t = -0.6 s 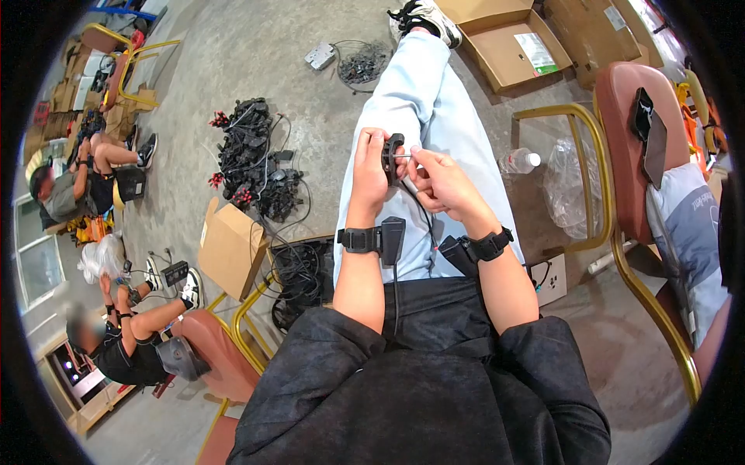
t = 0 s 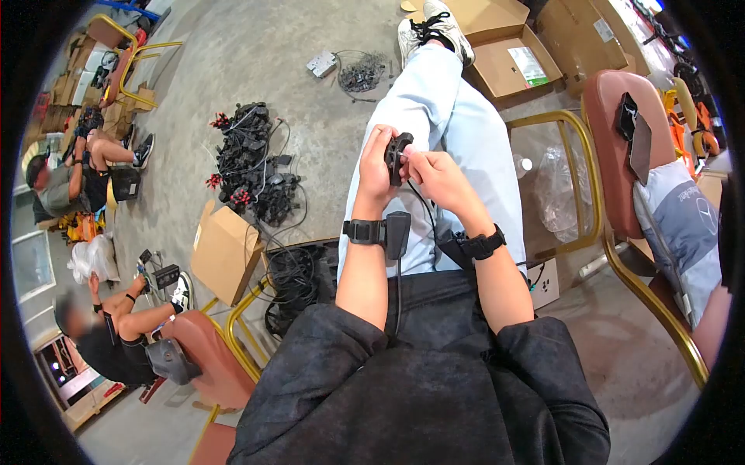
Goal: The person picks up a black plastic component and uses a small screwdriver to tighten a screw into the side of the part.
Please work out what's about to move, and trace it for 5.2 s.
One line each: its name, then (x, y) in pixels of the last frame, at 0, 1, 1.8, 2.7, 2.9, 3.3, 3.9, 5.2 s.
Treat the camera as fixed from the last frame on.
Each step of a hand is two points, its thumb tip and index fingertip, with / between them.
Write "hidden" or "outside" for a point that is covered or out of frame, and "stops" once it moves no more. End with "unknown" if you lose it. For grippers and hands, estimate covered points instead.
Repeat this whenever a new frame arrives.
right hand: (408, 147)/(416, 178) (405, 144)/(404, 159) (414, 143)/(413, 156) (411, 143)/(405, 159) (411, 146)/(406, 153) (416, 141)/(416, 169) stops

